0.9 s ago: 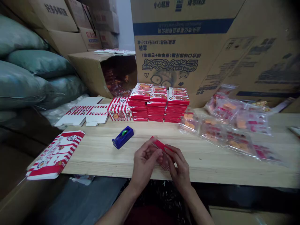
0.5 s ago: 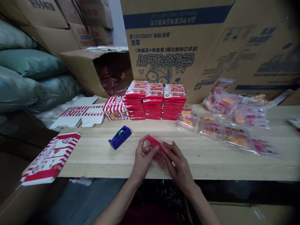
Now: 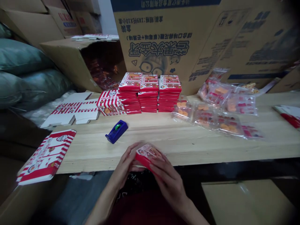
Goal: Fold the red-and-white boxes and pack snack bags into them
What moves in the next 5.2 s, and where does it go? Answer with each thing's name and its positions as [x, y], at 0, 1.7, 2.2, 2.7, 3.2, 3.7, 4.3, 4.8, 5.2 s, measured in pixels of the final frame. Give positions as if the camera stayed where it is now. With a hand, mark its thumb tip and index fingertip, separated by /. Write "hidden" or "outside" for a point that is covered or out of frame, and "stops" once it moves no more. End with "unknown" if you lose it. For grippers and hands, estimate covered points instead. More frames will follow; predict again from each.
red-and-white snack box: [147, 157] [150, 80] [149, 80] stops
red-and-white snack box: [47, 155] hidden hidden [90, 121] [153, 156] [159, 155] [156, 158] [150, 169] [149, 176]
right hand: [156, 172]/[148, 166] [159, 76]/[161, 74] [153, 90]/[152, 83] [147, 105]/[148, 94] [160, 165]/[155, 160] [166, 155]/[165, 150] [168, 163]/[164, 155] [161, 164]/[158, 158] [160, 167]/[156, 157]

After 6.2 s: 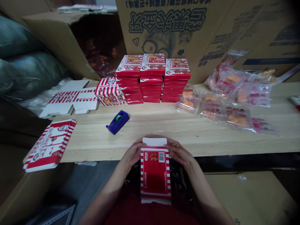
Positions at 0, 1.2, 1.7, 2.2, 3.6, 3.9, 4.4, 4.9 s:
red-and-white snack box: [155, 171] [156, 171] [156, 176] [154, 175] [152, 166] [155, 138] [154, 134] [158, 146]
left hand: [148, 144]/[150, 138] [154, 145]/[157, 143] [152, 149]/[159, 146] [150, 155]/[156, 149] [105, 130]/[104, 135] [106, 130]/[108, 129] [156, 130]/[144, 117] [153, 127]/[152, 126]
right hand: [166, 143]/[164, 134] [162, 146]/[159, 145] [165, 151]/[158, 147] [163, 153]/[158, 149] [171, 141]/[168, 135] [172, 134]/[168, 127] [166, 140]/[161, 132] [173, 130]/[167, 122]

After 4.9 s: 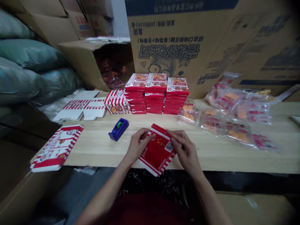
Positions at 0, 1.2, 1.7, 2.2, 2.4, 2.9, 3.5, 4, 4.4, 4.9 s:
red-and-white snack box: [158, 149] [150, 144] [145, 145] [140, 146] [140, 148] [149, 148] [153, 149] [152, 152] [149, 150] [155, 135]
clear snack bag: [188, 112] [192, 107] [182, 149] [115, 178] [99, 164] [107, 164] [123, 155] [129, 153] [127, 146] [151, 130]
left hand: [154, 134]/[154, 134] [141, 138]/[140, 133] unknown
right hand: [172, 138]/[167, 130] [195, 108]/[197, 106] [207, 171]/[195, 166] [139, 192]/[126, 191] [149, 162]/[130, 147] [148, 167]/[138, 141] [148, 167]/[139, 141] [142, 164]/[140, 141] [140, 161]/[141, 137] [145, 146]/[170, 129]

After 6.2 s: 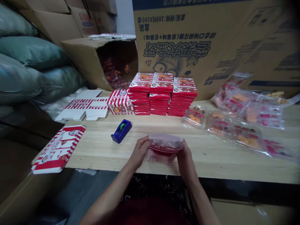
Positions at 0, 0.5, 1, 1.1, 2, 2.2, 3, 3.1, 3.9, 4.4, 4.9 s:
red-and-white snack box: [164, 149] [159, 193] [159, 190] [159, 190] [160, 189] [160, 191] [160, 193] [159, 191] [161, 188] [157, 154] [154, 144]
left hand: [155, 140]/[161, 139] [153, 167]/[156, 163] [153, 166]/[157, 164] [152, 165]/[157, 163] [159, 162]/[162, 162] [159, 163]/[162, 163] [155, 170]/[160, 167] [155, 169]/[160, 164] [119, 130]/[116, 134] [111, 140]/[111, 143] [152, 141]/[143, 128]
right hand: [179, 142]/[172, 142] [172, 171]/[168, 168] [170, 167]/[166, 165] [173, 169]/[166, 165] [166, 164]/[162, 162] [166, 165]/[163, 163] [166, 174]/[160, 166] [164, 170]/[159, 164] [167, 171]/[161, 167] [170, 152]/[166, 145] [159, 150]/[155, 145]

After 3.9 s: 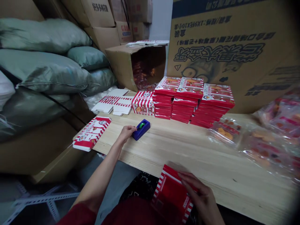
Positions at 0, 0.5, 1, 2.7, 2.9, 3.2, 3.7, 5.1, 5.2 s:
red-and-white snack box: [173, 196] [174, 160] [172, 149] [222, 89] stops
red-and-white snack box: [93, 133] [93, 133] [93, 133] hidden [162, 152] [174, 167] [180, 170] [169, 193] [170, 191]
left hand: [139, 127]/[136, 130] [131, 135]/[130, 137] [173, 145]/[164, 131] unknown
right hand: [183, 181]/[177, 175] [190, 162]/[187, 153] [178, 156]/[174, 150] [206, 128]/[203, 123] [182, 158]/[176, 150] [178, 183]/[175, 178] [183, 177]/[184, 170] [176, 191]/[174, 180] [176, 188]/[174, 178]

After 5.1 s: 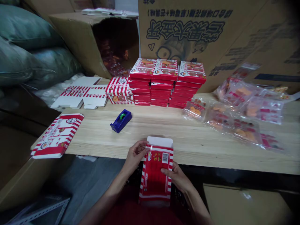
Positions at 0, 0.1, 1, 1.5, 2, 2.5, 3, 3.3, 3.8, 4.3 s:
red-and-white snack box: [157, 171] [157, 170] [154, 172] [156, 171] [157, 177] [157, 174] [158, 178] [159, 181] [166, 168] [161, 163]
left hand: [149, 149]/[149, 143] [149, 146]/[148, 142] [147, 145]/[145, 148] [150, 145]/[153, 141] [152, 150]/[156, 151] [155, 146]/[158, 145] [154, 154]/[161, 151] [153, 163]/[160, 157] [117, 122]/[113, 124] [113, 123]/[112, 128]
right hand: [162, 169]/[159, 161] [161, 167]/[159, 159] [166, 147]/[166, 150] [166, 147]/[163, 144] [169, 153]/[166, 155] [164, 147]/[160, 147] [168, 157]/[162, 152] [164, 163]/[160, 156] [175, 151]/[172, 145] [175, 147]/[173, 140]

